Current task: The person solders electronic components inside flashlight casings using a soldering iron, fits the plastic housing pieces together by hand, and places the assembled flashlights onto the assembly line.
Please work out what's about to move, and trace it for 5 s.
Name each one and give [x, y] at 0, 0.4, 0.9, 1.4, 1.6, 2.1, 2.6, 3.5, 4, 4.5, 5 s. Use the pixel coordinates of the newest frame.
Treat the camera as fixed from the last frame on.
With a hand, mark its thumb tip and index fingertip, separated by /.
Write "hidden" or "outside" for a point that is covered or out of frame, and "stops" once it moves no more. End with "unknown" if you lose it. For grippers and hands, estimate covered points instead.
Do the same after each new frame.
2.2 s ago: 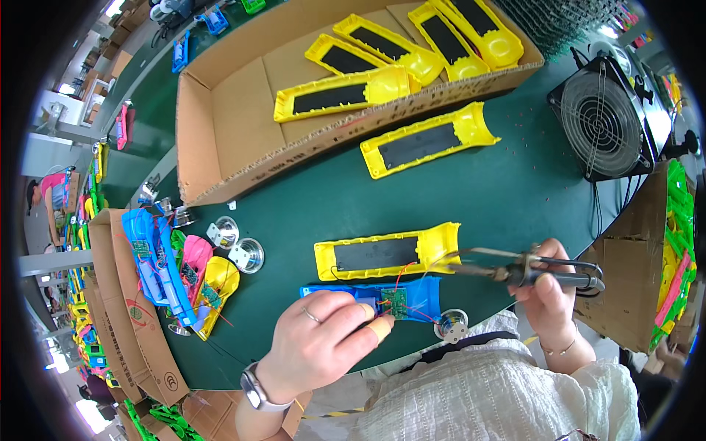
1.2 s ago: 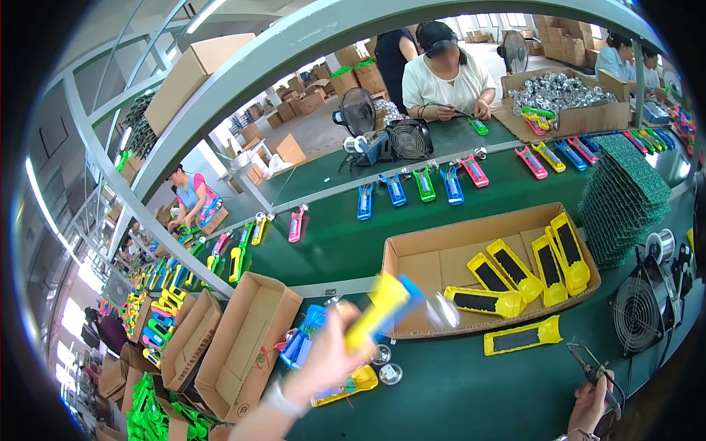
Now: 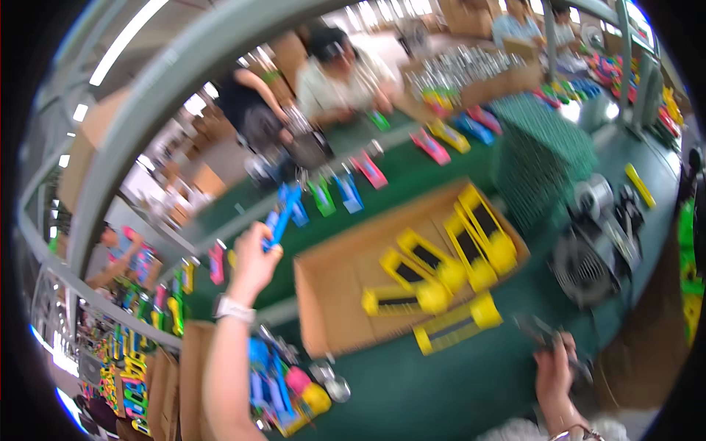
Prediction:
soldering iron with solder feeder: [554, 343] [557, 338] [552, 351] [532, 359] [536, 356] [507, 368] [487, 376] [497, 372] [520, 351] [521, 345] [473, 359]
yellow casing with black panel: [457, 324] [457, 324] [457, 324] [457, 324] [457, 324] [454, 368] [455, 370] [458, 371] [458, 372] [456, 368] [423, 372]
blue flashlight casing with circuit board: [284, 217] [425, 401] [435, 404] [434, 402] [431, 401] [431, 401] [431, 401] [431, 401] [431, 401] [431, 401] [407, 400]
left hand: [276, 248]/[268, 238] [396, 434]/[397, 420] [444, 408]/[437, 395] [432, 403]/[428, 392] [444, 408]/[444, 401] [410, 379]/[411, 375] [410, 391]/[414, 386] [411, 388]/[411, 385] [409, 388]/[411, 383] [427, 400]/[424, 385] [423, 392]/[423, 389]
right hand: [557, 343]/[556, 338] [568, 339]/[563, 333] [571, 352]/[563, 345] [548, 357]/[542, 351] [553, 356]/[546, 349] [516, 368]/[519, 361] [486, 382]/[495, 371] [496, 377]/[503, 370] [533, 349]/[532, 345] [535, 343]/[530, 339] [489, 356]/[483, 352]

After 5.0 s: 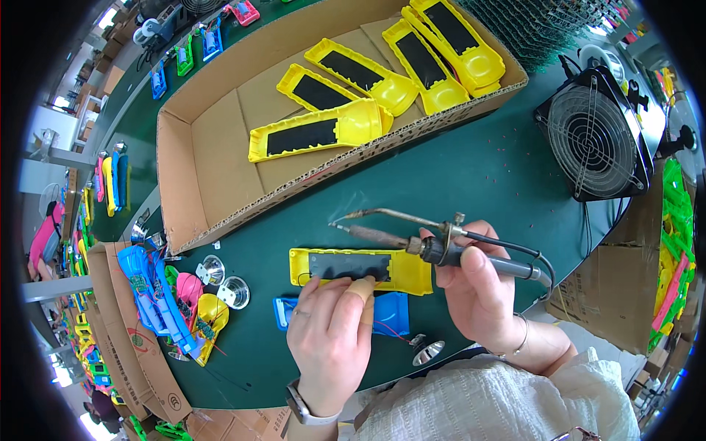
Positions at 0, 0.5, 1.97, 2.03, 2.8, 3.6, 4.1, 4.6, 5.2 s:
soldering iron with solder feeder: [443, 251] [493, 265] [481, 272] [481, 272] [521, 261] [512, 252] [508, 270] [488, 314] [467, 322]
left hand: [364, 297]/[363, 294] [368, 288]/[366, 288] [371, 286]/[368, 287] [372, 286]/[368, 287] [372, 287]/[369, 287] [377, 304]/[368, 293] [347, 335]/[340, 327] [373, 335]/[369, 333] [363, 334]/[360, 334]
right hand: [474, 252]/[458, 238] [522, 263]/[508, 250] [480, 285]/[488, 267] [480, 285]/[488, 267] [545, 262]/[530, 253] [538, 255]/[525, 248] [533, 276]/[522, 262] [515, 323]/[504, 301] [474, 334]/[480, 316]

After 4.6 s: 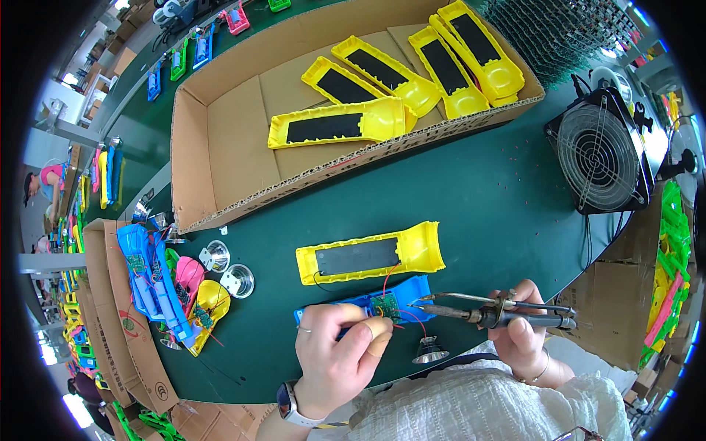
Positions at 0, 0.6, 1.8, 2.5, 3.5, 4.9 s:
soldering iron with solder feeder: [494, 316] [473, 324] [506, 293] [510, 295] [486, 312] [493, 313]
left hand: [379, 333]/[377, 330] [369, 332]/[367, 330] [371, 315]/[364, 315] [362, 366]/[364, 361] [369, 328]/[375, 325] [371, 328]/[373, 327]
right hand: [521, 325]/[509, 305] [480, 335]/[486, 319] [530, 295]/[518, 286] [537, 299]/[526, 285] [501, 317]/[501, 302] [510, 323]/[510, 303]

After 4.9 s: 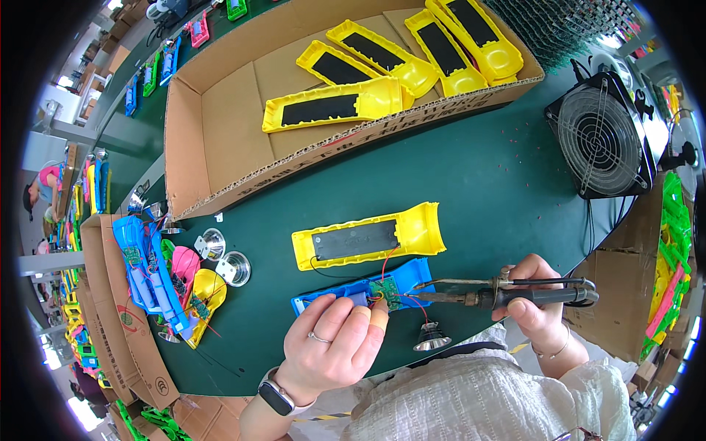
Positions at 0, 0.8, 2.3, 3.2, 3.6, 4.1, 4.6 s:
soldering iron with solder feeder: [496, 297] [550, 235] [547, 249] [551, 237] [547, 232] [561, 229] [550, 247]
yellow casing with black panel: [366, 237] [363, 261] [106, 162] stops
blue flashlight casing with circuit board: [169, 63] [169, 63] [166, 61] [379, 302] stops
yellow casing with black panel: [331, 107] [331, 107] [331, 107] [331, 107] [309, 100] [423, 264] [423, 264]
yellow casing with black panel: [347, 74] [347, 74] [347, 74] [347, 74] [304, 80] [375, 217] [375, 217]
yellow casing with black panel: [382, 56] [382, 56] [382, 56] [382, 56] [311, 49] [392, 180] [381, 174]
left hand: [371, 315]/[374, 314] [348, 295]/[331, 255] [163, 86]/[146, 81] [314, 97]/[366, 43] [292, 97]/[279, 63] [368, 228]/[369, 181] [428, 325]/[429, 310]
right hand: [515, 307]/[513, 287] [572, 246]/[559, 238] [553, 254]/[549, 242] [567, 245]/[559, 234] [565, 242]/[556, 231] [577, 240]/[569, 228] [577, 256]/[564, 243]

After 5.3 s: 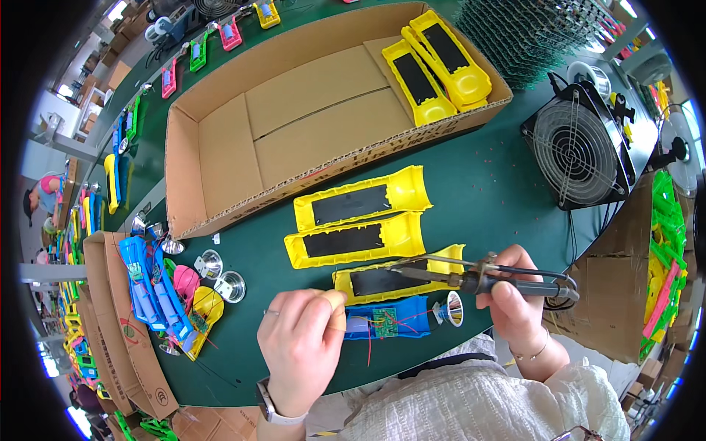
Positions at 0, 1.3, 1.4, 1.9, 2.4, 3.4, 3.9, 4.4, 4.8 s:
soldering iron with solder feeder: [481, 282] [442, 289] [441, 290] [460, 281] [489, 264] [486, 264] [478, 247] [486, 272] [470, 276]
blue flashlight casing with circuit board: [370, 320] [370, 320] [370, 320] [370, 320] [370, 320] [363, 321] [366, 319] [352, 326] [352, 326]
yellow casing with black panel: [397, 276] [398, 278] [397, 279] [402, 278] [404, 276] [404, 275] [386, 276] [361, 288] [361, 289]
left hand: [332, 307]/[333, 297] [336, 305]/[343, 296] [336, 305]/[341, 297] [337, 304]/[342, 294] [337, 303]/[340, 297] [386, 339]/[397, 328] [390, 303]/[393, 297] [373, 300]/[373, 299] [373, 303]/[371, 301]
right hand: [507, 286]/[498, 271] [443, 299]/[455, 285] [442, 301]/[454, 286] [463, 290]/[469, 277] [510, 263]/[502, 256] [513, 265]/[501, 256] [504, 251]/[488, 241] [516, 264]/[503, 256] [478, 278]/[480, 268]

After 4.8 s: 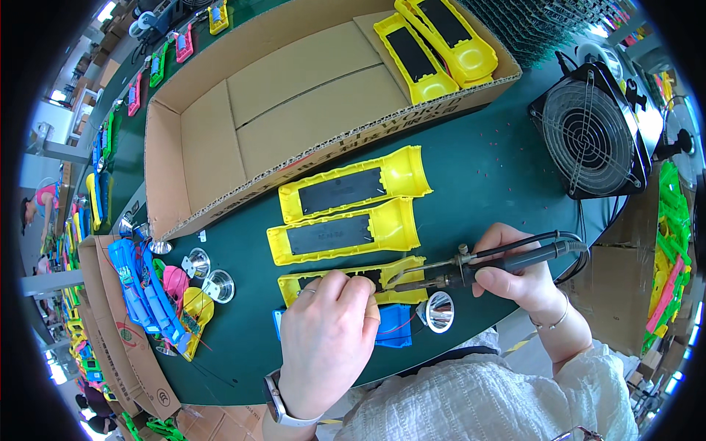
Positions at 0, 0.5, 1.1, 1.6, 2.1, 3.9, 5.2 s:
soldering iron with solder feeder: [469, 273] [463, 278] [492, 273] [497, 270] [517, 275] [457, 343] [467, 333]
left hand: [364, 301]/[362, 300] [362, 303]/[360, 302] [364, 305]/[360, 304] [365, 303]/[361, 304] [324, 360]/[334, 357] [342, 344]/[349, 344] [351, 335]/[339, 329]
right hand: [478, 276]/[480, 264] [469, 288]/[475, 271] [509, 275]/[501, 263] [522, 270]/[509, 257] [541, 276]/[525, 266] [465, 354]/[470, 337] [487, 342]/[483, 323]

